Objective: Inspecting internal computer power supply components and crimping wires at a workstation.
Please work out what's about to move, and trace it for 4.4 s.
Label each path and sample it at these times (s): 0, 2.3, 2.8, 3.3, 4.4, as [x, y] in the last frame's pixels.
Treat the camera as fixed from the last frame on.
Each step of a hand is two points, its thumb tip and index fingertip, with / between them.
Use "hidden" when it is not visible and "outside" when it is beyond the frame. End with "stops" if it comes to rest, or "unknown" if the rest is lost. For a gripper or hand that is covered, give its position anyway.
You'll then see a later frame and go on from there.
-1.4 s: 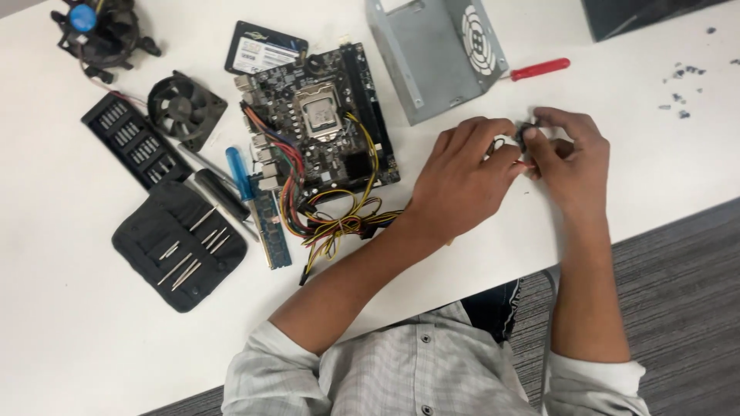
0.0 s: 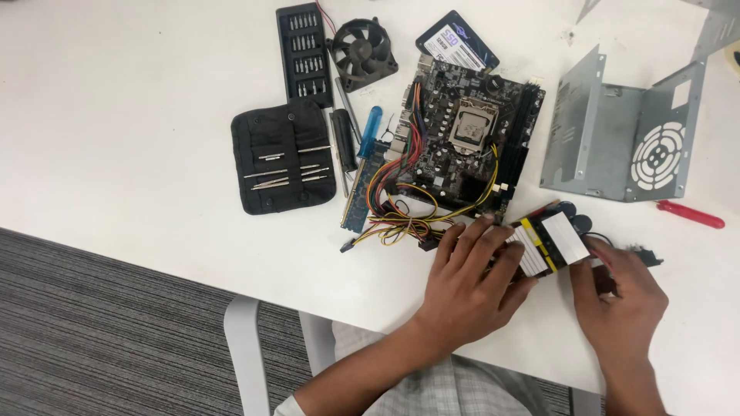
power supply circuit board with wires: [538, 245] [488, 228] [488, 228] [500, 226] [553, 209]
left hand: [535, 282]/[518, 247] [357, 181]/[308, 166] [357, 175]/[315, 164] [446, 212]/[415, 188] [514, 251]/[524, 232]

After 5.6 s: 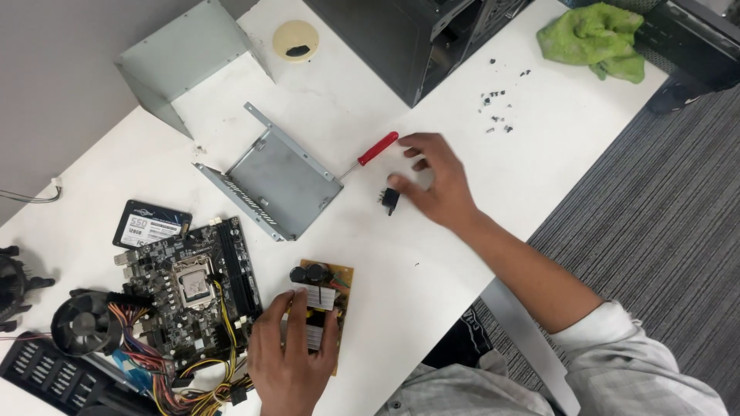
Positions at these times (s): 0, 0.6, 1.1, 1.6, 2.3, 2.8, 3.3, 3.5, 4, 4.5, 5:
power supply circuit board with wires: [317, 314] [316, 302] [316, 296] [323, 292] [329, 296] [322, 293] [319, 292] [319, 294] stops
green cloth: [592, 40] [592, 40] [592, 40] hidden hidden hidden [604, 17] [618, 36] [588, 32] [600, 13] outside
left hand: [331, 313]/[302, 294] [330, 306]/[302, 286] [322, 304]/[294, 287] [325, 294]/[299, 280] [333, 297]/[307, 281] [331, 292]/[304, 276] stops
right hand: [394, 177]/[402, 143] [511, 15]/outside [560, 64]/[622, 54] [535, 60]/[582, 42] [541, 19]/[550, 18] unknown

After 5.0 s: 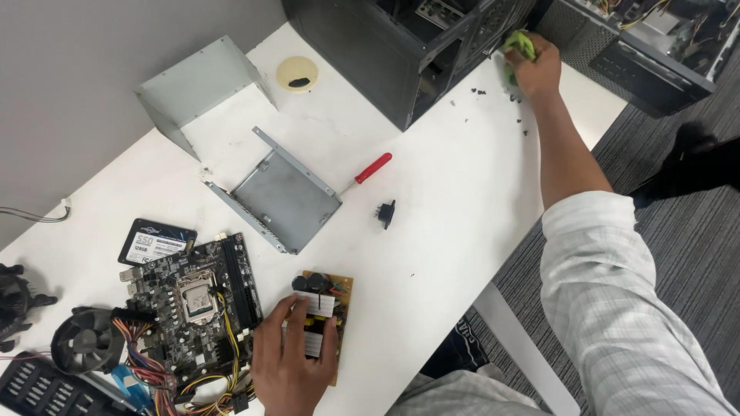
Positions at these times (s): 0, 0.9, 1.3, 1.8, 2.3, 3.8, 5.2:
green cloth: [518, 51] [518, 64] [511, 70] [512, 68] [509, 67] [509, 72] [492, 102]
bunch of small screws: [499, 104] [499, 104] [499, 104] [499, 104] [499, 104] [499, 104] [469, 108]
right hand: [510, 50]/[517, 36] [522, 66]/[518, 50] [508, 76]/[502, 55] [507, 77]/[500, 55] [507, 73]/[501, 54] [499, 81]/[492, 56] [495, 98]/[478, 91]

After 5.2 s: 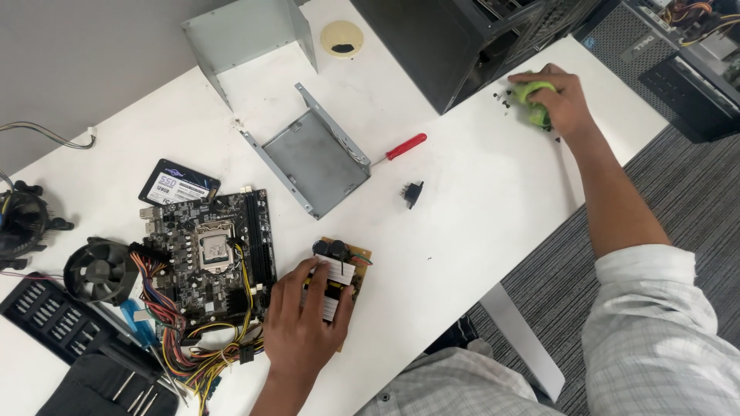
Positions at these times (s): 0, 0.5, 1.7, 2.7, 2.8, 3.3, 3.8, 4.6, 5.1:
green cloth: [533, 99] [612, 97] [505, 100] [458, 137] [452, 146] [418, 185] [464, 142] [453, 135] [453, 135]
bunch of small screws: [506, 102] [420, 191] stops
right hand: [536, 96]/[520, 85] [616, 99]/[624, 80] [519, 107]/[494, 85] [477, 140]/[451, 127] [470, 147]/[445, 135] [441, 188]/[412, 173] [505, 128]/[479, 108] [404, 220]/[406, 175] [395, 204]/[394, 176]

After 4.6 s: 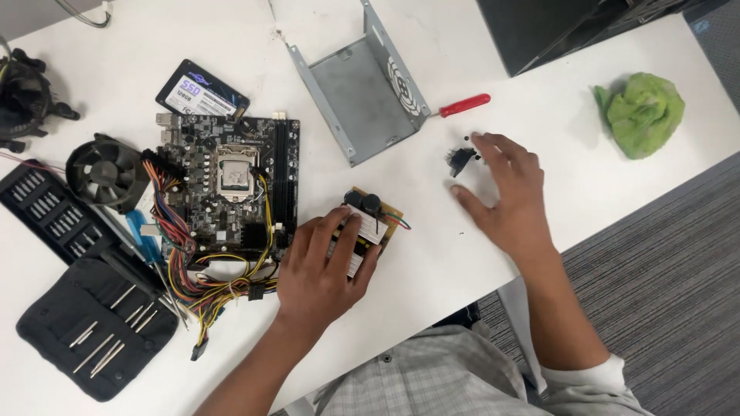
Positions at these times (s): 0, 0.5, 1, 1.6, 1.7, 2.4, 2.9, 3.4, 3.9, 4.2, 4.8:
power supply circuit board with wires: [356, 240] [362, 233] [357, 236] [357, 235] [359, 235] [370, 241] [375, 249] [372, 250] [368, 239] [354, 235] [349, 229]
black power socket: [460, 161] [472, 163] [472, 160] [434, 209] [448, 217] hidden hidden hidden hidden [442, 219] [436, 217]
left hand: [372, 240]/[352, 217] [373, 242]/[353, 214] [373, 241]/[351, 215] [372, 241]/[352, 222] [371, 242]/[351, 224] [383, 260]/[382, 244] [388, 277]/[365, 229] [388, 270]/[362, 228] [374, 241]/[354, 204] [364, 237]/[337, 200] [379, 233]/[329, 187]
right hand: [457, 185]/[477, 136] [451, 165]/[462, 134] [448, 167]/[463, 146] [434, 190]/[428, 183] [441, 193]/[433, 189] [418, 212]/[415, 233] [418, 220]/[422, 238] [416, 218]/[418, 237] [408, 200]/[401, 211] [448, 205]/[433, 191] [439, 236]/[441, 198]

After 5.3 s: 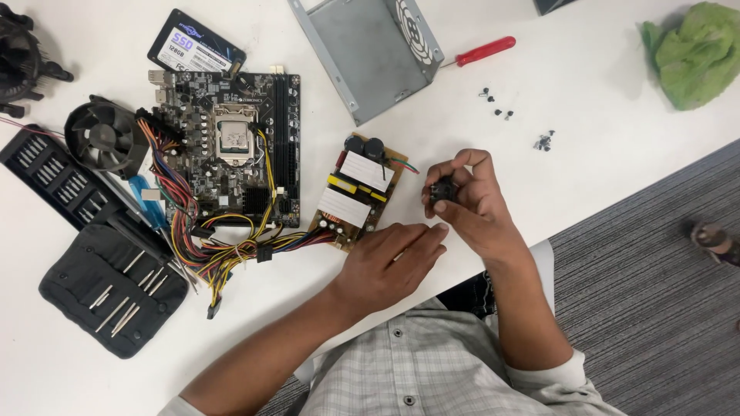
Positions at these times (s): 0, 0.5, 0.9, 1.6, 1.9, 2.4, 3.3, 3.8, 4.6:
black power socket: [443, 193] [439, 211] [433, 220] [427, 223] [426, 226] [427, 217] [429, 228] [428, 233] [432, 181]
left hand: [443, 253]/[445, 233] [425, 235]/[421, 210] [423, 239]/[419, 230] [411, 229]/[404, 222] [409, 231]/[401, 227] [412, 232]/[404, 223] [413, 238]/[404, 231] [408, 242]/[404, 236] [295, 284]/[271, 284]
right hand: [440, 204]/[453, 164] [437, 223]/[428, 201] [433, 229]/[426, 203] [439, 233]/[417, 212] [434, 246]/[422, 221] [432, 239]/[426, 208] [435, 244]/[426, 215] [433, 249]/[429, 222] [429, 194]/[424, 165]

